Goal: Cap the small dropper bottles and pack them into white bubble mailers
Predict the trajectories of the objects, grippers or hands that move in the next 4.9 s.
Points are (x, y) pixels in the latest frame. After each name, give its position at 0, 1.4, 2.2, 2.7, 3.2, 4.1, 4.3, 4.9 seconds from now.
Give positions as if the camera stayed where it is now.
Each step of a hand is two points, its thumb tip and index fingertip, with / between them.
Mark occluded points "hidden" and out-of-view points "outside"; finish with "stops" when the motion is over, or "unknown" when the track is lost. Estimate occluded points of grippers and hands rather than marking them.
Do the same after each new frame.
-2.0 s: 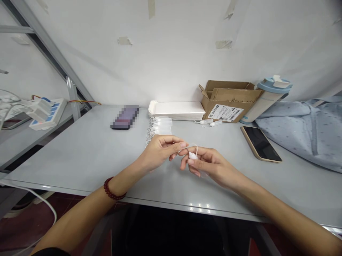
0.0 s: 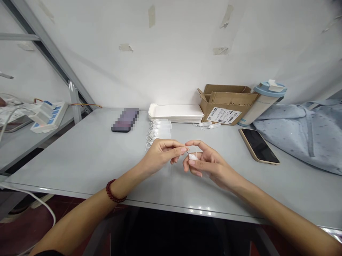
small translucent dropper bottle: (194, 158) (196, 148) (194, 150) (163, 113) (163, 115) (162, 119) stops
small translucent dropper bottle: (215, 126) (215, 126) (215, 126) (215, 126) (214, 127) (207, 130) (202, 134) (202, 136)
left hand: (186, 149)/(188, 154) (181, 145)/(179, 154) (181, 148)/(177, 155) (154, 113)/(153, 117) unknown
right hand: (189, 160)/(186, 147) (195, 149)/(190, 145) (191, 152)/(186, 149) (213, 130)/(211, 124) (219, 131)/(213, 125) (208, 132)/(202, 130) (206, 134)/(198, 133) (205, 138)/(199, 134)

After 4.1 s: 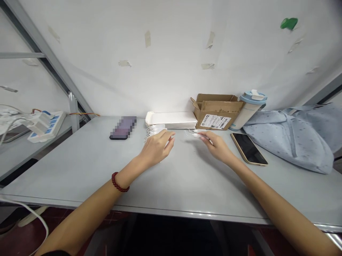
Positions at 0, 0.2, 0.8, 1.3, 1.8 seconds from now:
small translucent dropper bottle: (199, 136) (194, 139) (194, 141) stops
left hand: (172, 139)/(175, 136) (175, 142)/(178, 137) (176, 139)/(178, 142) (180, 142)/(181, 146) (180, 142)/(180, 146)
right hand: (202, 138)/(197, 135) (199, 139)/(193, 138) (198, 143)/(192, 140) stops

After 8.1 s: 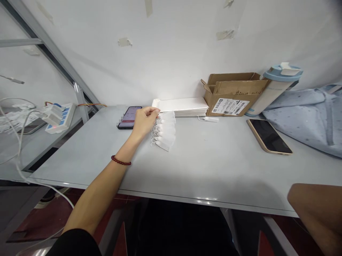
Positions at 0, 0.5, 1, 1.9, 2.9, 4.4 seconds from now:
small translucent dropper bottle: (211, 119) (211, 119) (211, 119) (208, 141) (214, 137) (213, 139)
left hand: (158, 111)/(161, 112) (159, 111)/(161, 113) (158, 110)/(161, 112) (188, 124)/(191, 121) (195, 141)/(199, 144) (197, 141)/(197, 141)

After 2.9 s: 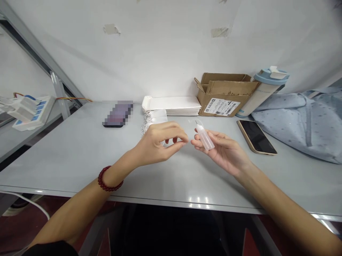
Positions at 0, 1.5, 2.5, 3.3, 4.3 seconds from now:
small translucent dropper bottle: (205, 138) (204, 141) (203, 143) (191, 145) (198, 145)
left hand: (185, 143)/(189, 145) (187, 142)/(188, 142) (185, 133)/(189, 131) (189, 137)/(194, 148) (182, 129)/(187, 127)
right hand: (206, 133)/(198, 133) (205, 135)/(197, 136) (207, 142)/(193, 133) (197, 148)/(189, 125) (202, 144)/(192, 143)

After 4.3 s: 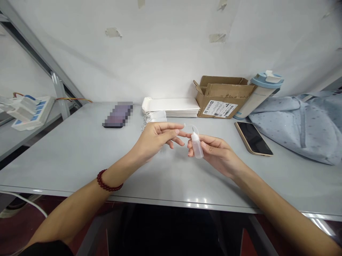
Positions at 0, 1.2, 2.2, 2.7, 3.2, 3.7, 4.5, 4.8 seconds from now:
left hand: (181, 130)/(186, 128) (183, 131)/(186, 139) (184, 131)/(186, 142) (186, 132)/(191, 139) (187, 135)/(191, 131) (198, 165)/(195, 130) stops

